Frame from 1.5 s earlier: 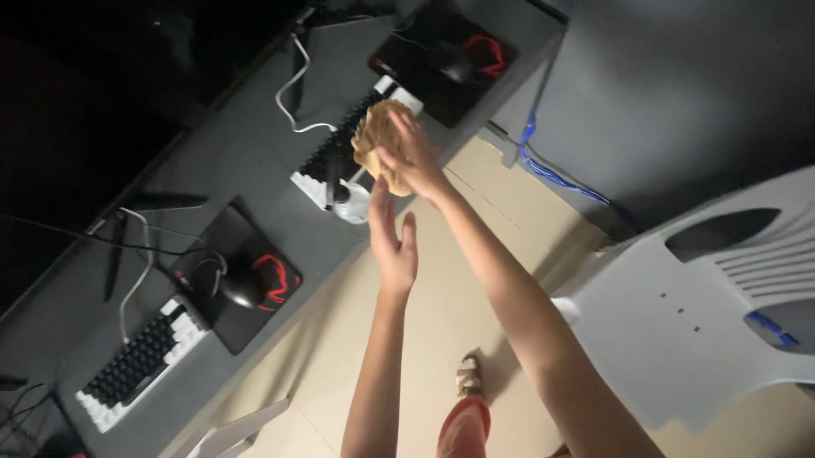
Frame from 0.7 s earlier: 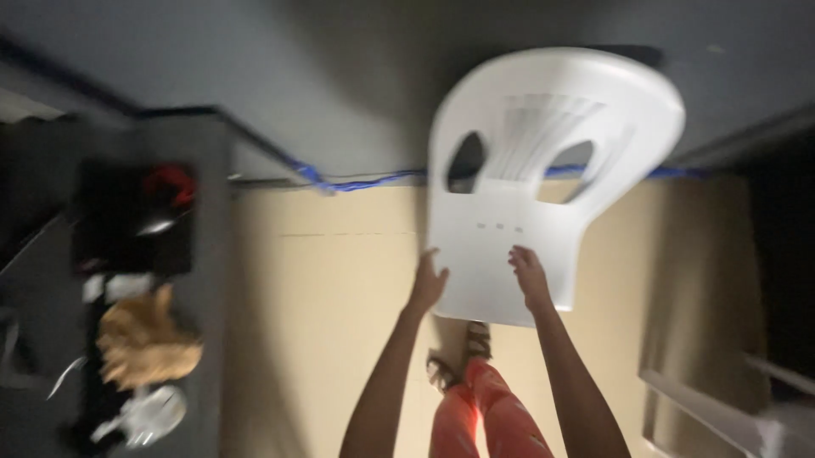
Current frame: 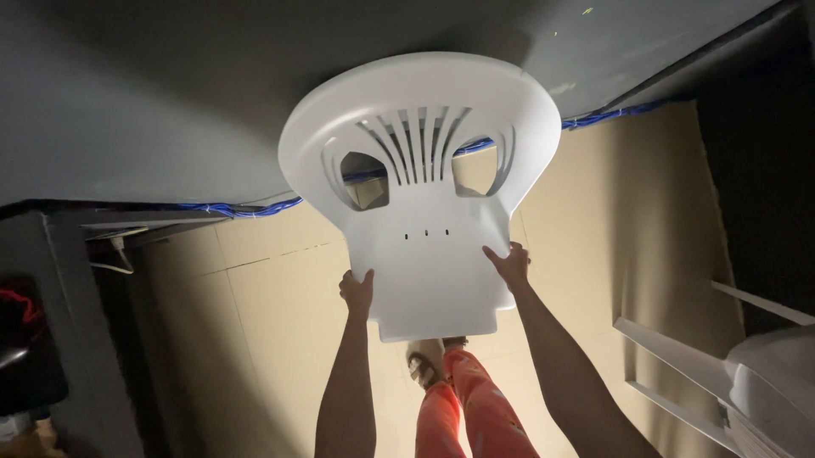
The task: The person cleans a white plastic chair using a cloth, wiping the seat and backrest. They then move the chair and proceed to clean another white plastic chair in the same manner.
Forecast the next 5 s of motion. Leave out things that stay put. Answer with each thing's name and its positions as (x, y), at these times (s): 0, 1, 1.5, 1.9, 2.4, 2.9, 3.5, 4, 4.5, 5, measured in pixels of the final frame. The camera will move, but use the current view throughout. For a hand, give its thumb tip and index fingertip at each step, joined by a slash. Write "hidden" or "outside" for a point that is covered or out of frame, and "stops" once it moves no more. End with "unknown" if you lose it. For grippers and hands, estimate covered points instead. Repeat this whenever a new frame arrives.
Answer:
white plastic chair: (427, 219) (427, 219) (420, 223) (414, 225) (377, 225) (375, 261) (354, 339) (381, 339) outside hidden
left hand: (373, 270)/(352, 271) (379, 274)/(360, 282) (377, 279)/(364, 284) (373, 278)/(360, 283) (338, 290)/(321, 295) (312, 288)/(317, 296) (313, 295)/(321, 309) (323, 296)/(328, 308) (261, 310)/(254, 285) outside
right hand: (481, 250)/(509, 242) (483, 250)/(515, 255) (483, 248)/(512, 254) (504, 241)/(510, 255) (488, 247)/(498, 260) (498, 258)/(509, 270) (453, 229)/(476, 193) (500, 205)/(478, 215) (529, 284)/(526, 250) (496, 423)/(470, 406)

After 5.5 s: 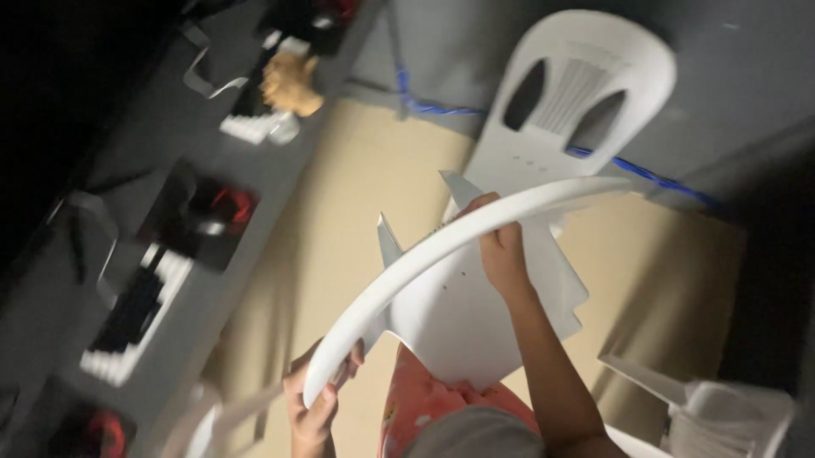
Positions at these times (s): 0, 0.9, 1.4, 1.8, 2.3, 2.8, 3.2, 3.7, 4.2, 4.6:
white plastic chair: (452, 277) outside outside outside outside outside outside (204, 420) (230, 378) (250, 371)
left hand: (326, 388)/(352, 357) outside/(348, 456) (387, 422)/(369, 396) (379, 409)/(373, 395) (378, 408)/(372, 391) (365, 396)/(355, 390) (336, 366)/(328, 355) (337, 344)/(333, 336) (328, 335)/(322, 327) (337, 326)/(337, 319)
right hand: (475, 212)/(468, 216) (347, 309)/(336, 303) (338, 370)/(342, 354) (306, 412)/(317, 389) (416, 435)/(396, 416) (391, 381)/(373, 388) (358, 335)/(346, 341) (350, 318)/(335, 324) (339, 317)/(329, 317) (352, 310)/(340, 309)

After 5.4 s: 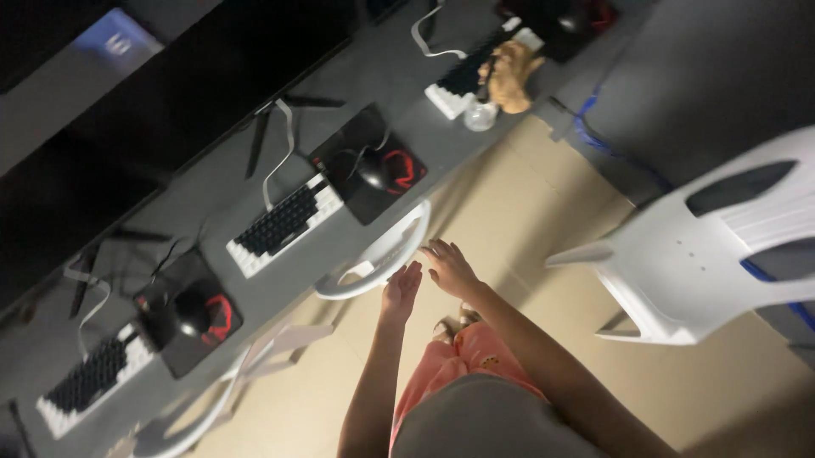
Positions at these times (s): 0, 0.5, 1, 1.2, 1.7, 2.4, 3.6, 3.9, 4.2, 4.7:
tan cleaning cloth: (512, 74) (512, 74) (512, 74) (512, 74) (512, 74) (420, 128) (437, 161) (399, 201) (388, 196) (391, 186)
clear spray bottle with black nozzle: (481, 109) (481, 109) (383, 127) (378, 130) (402, 160) (431, 193) (452, 193) (415, 133) (376, 126) (377, 71)
left hand: (399, 268)/(407, 261) (392, 229)/(402, 224) (387, 127)/(370, 110) (382, 127)/(374, 121) (397, 139)/(402, 137) (424, 131)/(427, 125) (449, 164)/(452, 163) (416, 190)/(415, 191) (408, 188)/(408, 180) (406, 178)/(410, 178)
right hand: (430, 270)/(423, 246) (436, 251)/(437, 231) (408, 181)/(412, 158) (390, 156)/(402, 123) (395, 146)/(407, 138) (430, 179)/(432, 170) (451, 183)/(456, 174) (408, 135)/(431, 105) (360, 129)/(387, 99) (389, 165)/(399, 135)

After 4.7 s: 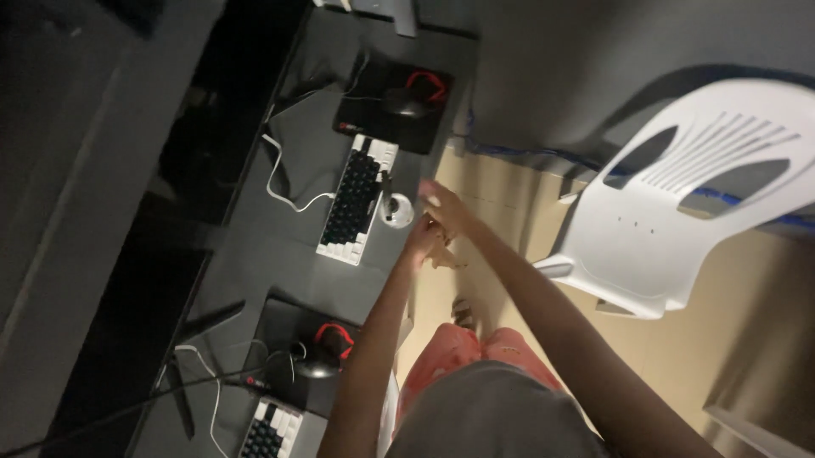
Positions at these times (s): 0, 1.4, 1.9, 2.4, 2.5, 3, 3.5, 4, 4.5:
tan cleaning cloth: (443, 251) (646, 232) (624, 216) (634, 192) (632, 192) (610, 155) (603, 133) (604, 137) (593, 169)
left hand: (445, 223)/(449, 220) (587, 237)/(585, 229) (580, 222)/(586, 213) (601, 197)/(604, 188) (607, 194)/(610, 184) (585, 142)/(588, 133) (574, 120)/(573, 110) (569, 117)/(578, 111) (579, 132)/(583, 123)
right hand: (422, 218)/(418, 183) (609, 247)/(619, 223) (590, 232)/(603, 227) (623, 195)/(631, 190) (624, 186)/(623, 184) (571, 167)/(584, 144) (569, 130)/(585, 113) (572, 137)/(586, 118) (555, 170)/(567, 152)

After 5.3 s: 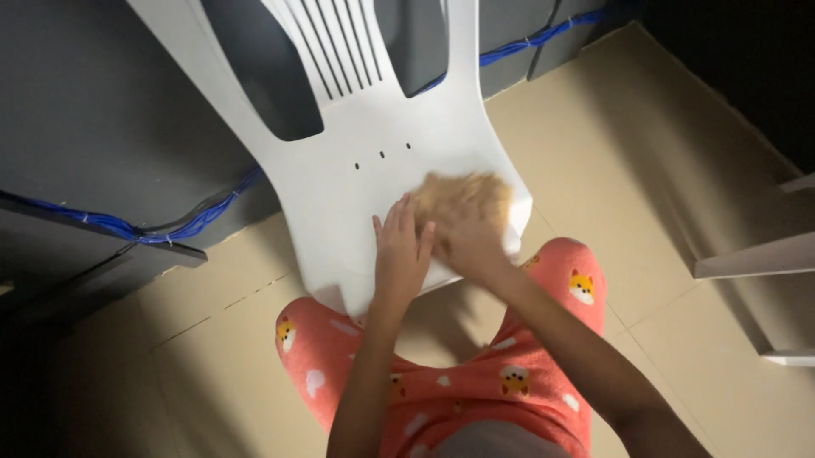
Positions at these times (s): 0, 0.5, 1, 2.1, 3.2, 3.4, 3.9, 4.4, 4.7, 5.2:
tan cleaning cloth: (463, 206) (449, 114) (397, 184) (302, 164) outside outside outside outside outside outside
left hand: (430, 225)/(411, 199) (441, 231)/(421, 198) (403, 203)/(395, 185) (298, 188)/(259, 176) (177, 32)/outside outside outside outside outside outside
right hand: (429, 246)/(428, 218) (437, 155)/(424, 114) (398, 227)/(377, 190) (291, 199)/(271, 168) outside outside outside outside outside outside

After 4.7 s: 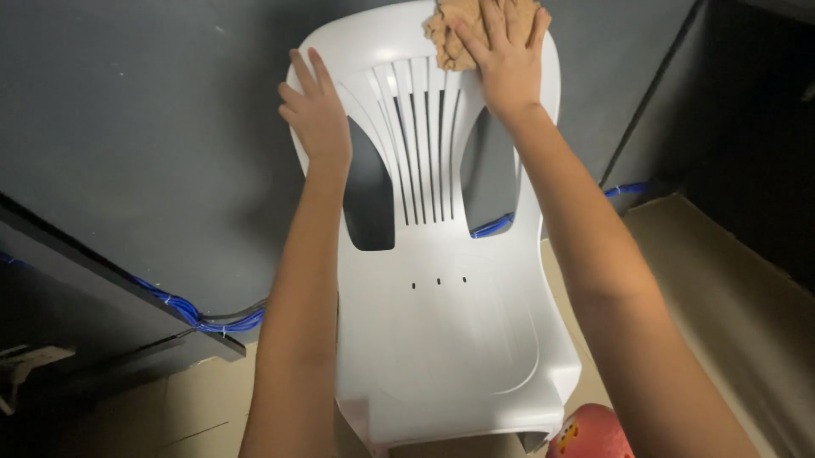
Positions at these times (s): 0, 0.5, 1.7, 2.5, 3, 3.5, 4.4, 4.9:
tan cleaning cloth: (484, 31) (485, 40) (383, 124) (434, 208) (437, 220) (430, 271) (416, 365) (401, 312)
left hand: (316, 100)/(309, 49) (353, 90)/(334, 51) (419, 231)/(407, 227) (427, 290)/(405, 247) (433, 301)/(423, 256) (435, 300)/(425, 257) (395, 324)/(396, 305) (394, 337)/(388, 313)
right hand: (488, 53)/(460, 23) (450, 77)/(455, 20) (405, 148)/(382, 114) (432, 226)/(409, 210) (457, 227)/(426, 203) (484, 130)/(472, 125) (410, 401)/(389, 365) (395, 337)/(389, 304)

